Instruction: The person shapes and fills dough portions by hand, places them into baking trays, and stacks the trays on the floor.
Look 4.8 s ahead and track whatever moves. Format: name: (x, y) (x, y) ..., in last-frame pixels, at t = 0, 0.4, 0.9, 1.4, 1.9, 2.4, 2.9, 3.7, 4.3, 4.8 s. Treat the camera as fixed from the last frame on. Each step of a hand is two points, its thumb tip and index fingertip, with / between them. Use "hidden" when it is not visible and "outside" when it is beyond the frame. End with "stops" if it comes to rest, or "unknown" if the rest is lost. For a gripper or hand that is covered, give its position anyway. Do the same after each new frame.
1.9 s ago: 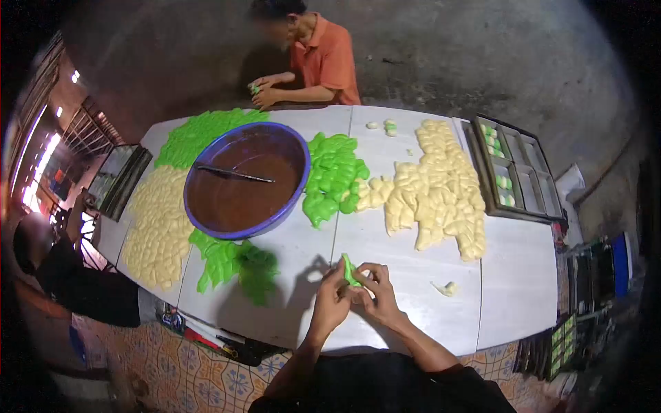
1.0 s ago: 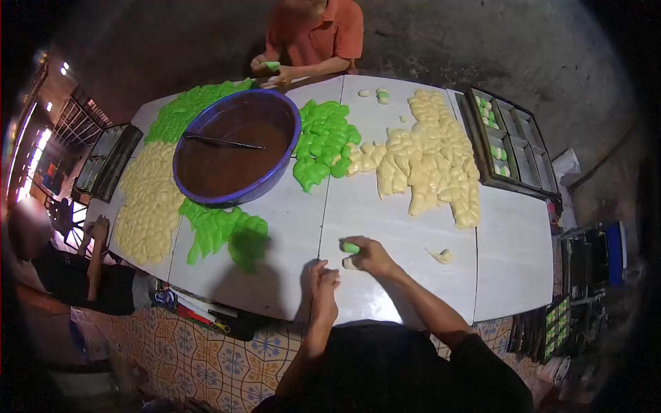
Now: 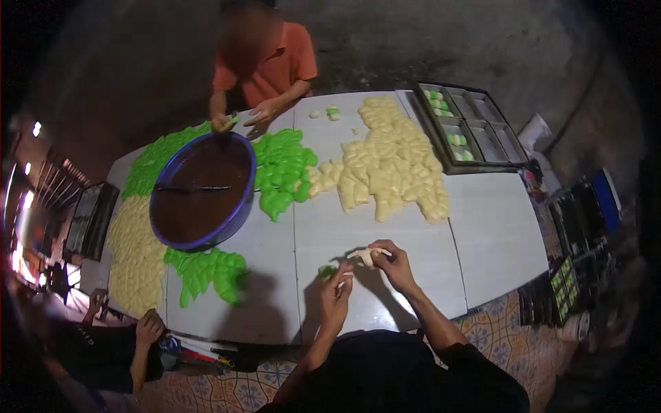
green dough roll: (326, 272) (326, 272) (326, 272) (326, 272) (326, 272) (326, 272) (326, 272) (417, 174) (460, 119) (452, 122)
cream dough roll: (328, 280) (328, 280) (328, 280) (328, 280) (328, 280) (328, 280) (328, 280) (415, 177) (458, 116) (448, 124)
cream dough piece: (366, 256) (330, 278) (229, 185) (312, 227) (357, 279) (340, 288) (325, 295) hidden hidden hidden
left hand: (349, 279)/(347, 266) (323, 281)/(329, 276) (218, 168)/(235, 184) (266, 203)/(302, 211) (350, 277)/(353, 274) (364, 295)/(361, 289) (329, 294)/(311, 269) (304, 287)/(301, 278) (390, 260)/(376, 247) (385, 263)/(372, 252)
right hand: (373, 254)/(370, 246) (321, 277)/(314, 264) (339, 252)/(336, 219) (337, 236)/(324, 236) (364, 271)/(363, 265) (363, 292)/(361, 287) (327, 297)/(320, 284) (329, 281)/(323, 269) (453, 120)/(460, 116) (450, 129)/(450, 124)

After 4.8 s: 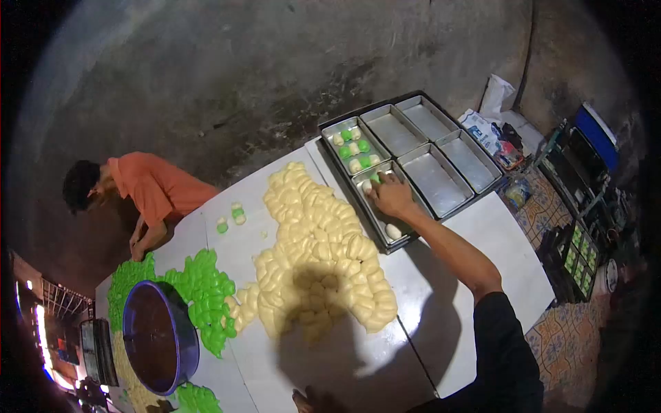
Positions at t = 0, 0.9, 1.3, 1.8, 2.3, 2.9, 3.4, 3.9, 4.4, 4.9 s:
cream dough piece: hidden hidden (291, 310) outside outside (186, 366) (169, 351) outside outside (285, 393)
left hand: (329, 387)/(310, 381) (326, 401)/(309, 395) (328, 405)/(311, 398) outside/(310, 412) outside (153, 378)/(174, 366) (146, 355)/(172, 348) outside outside (239, 400)/(228, 394)
right hand: (372, 193)/(374, 182) (295, 320)/(292, 314) (294, 318)/(288, 312) outside outside outside/(241, 384) (240, 406)/(240, 383) outside outside (271, 394)/(260, 385)

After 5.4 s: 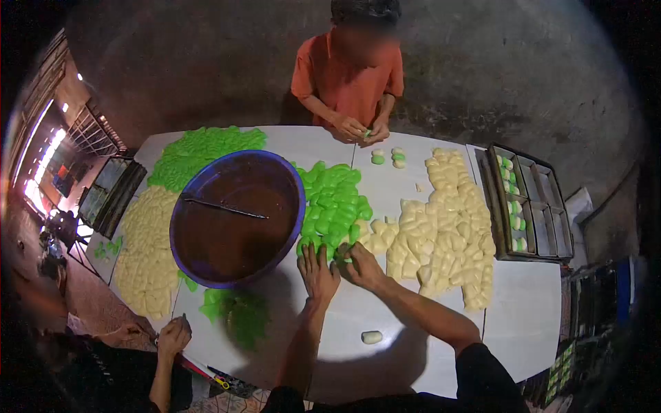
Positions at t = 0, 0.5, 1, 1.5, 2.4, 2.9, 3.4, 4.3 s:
green dough piece: (342, 255) (414, 344) (412, 356) (326, 358) (330, 348) stops
oblong green dough piece: hidden hidden hidden hidden (409, 288) (402, 336) stops
left hand: (334, 266)/(324, 248) (403, 335)/(410, 313) (407, 365)/(414, 357) (335, 353)/(332, 347) (320, 291)/(310, 276) (328, 255)/(321, 245) (316, 270)/(317, 261) (309, 331)/(291, 316)
right hand: (348, 262)/(348, 254) (428, 343)/(436, 336) (418, 367)/(425, 350) (445, 337)/(453, 328) (403, 278)/(401, 275) (343, 252)/(333, 237) (402, 266)/(406, 264) (316, 271)/(321, 260)

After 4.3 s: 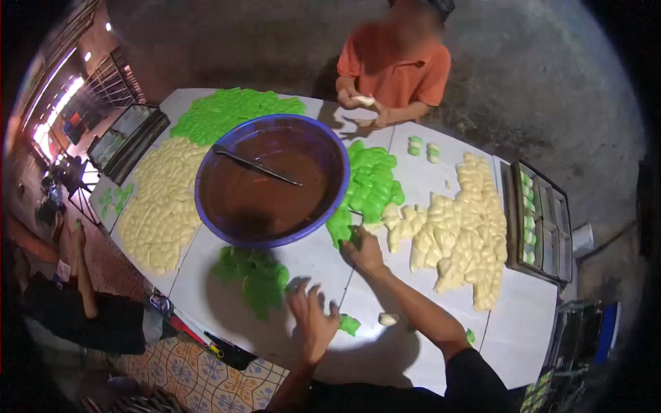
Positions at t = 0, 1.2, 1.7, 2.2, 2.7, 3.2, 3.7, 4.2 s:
small green dough piece: hidden (462, 326) (453, 312) stops
green dough strip: (341, 229) (321, 317) (309, 341) (307, 336) (371, 371) (348, 360) (408, 333) (386, 348)
small green dough piece: hidden hidden hidden (263, 379) (300, 341) stops
left hand: (334, 304)/(320, 286) (278, 310)/(283, 304) (261, 331)/(268, 328) (240, 383)/(248, 381) (381, 379)/(363, 343) (337, 353)/(353, 351) (379, 356)/(371, 329) (381, 345)/(381, 334)
right hand: (349, 243)/(355, 234) (453, 329)/(464, 313) (454, 316)/(467, 308) (314, 334)/(303, 324) (379, 365)/(379, 350) (431, 371)/(445, 347) (398, 350)/(410, 323) (394, 344)/(392, 337)

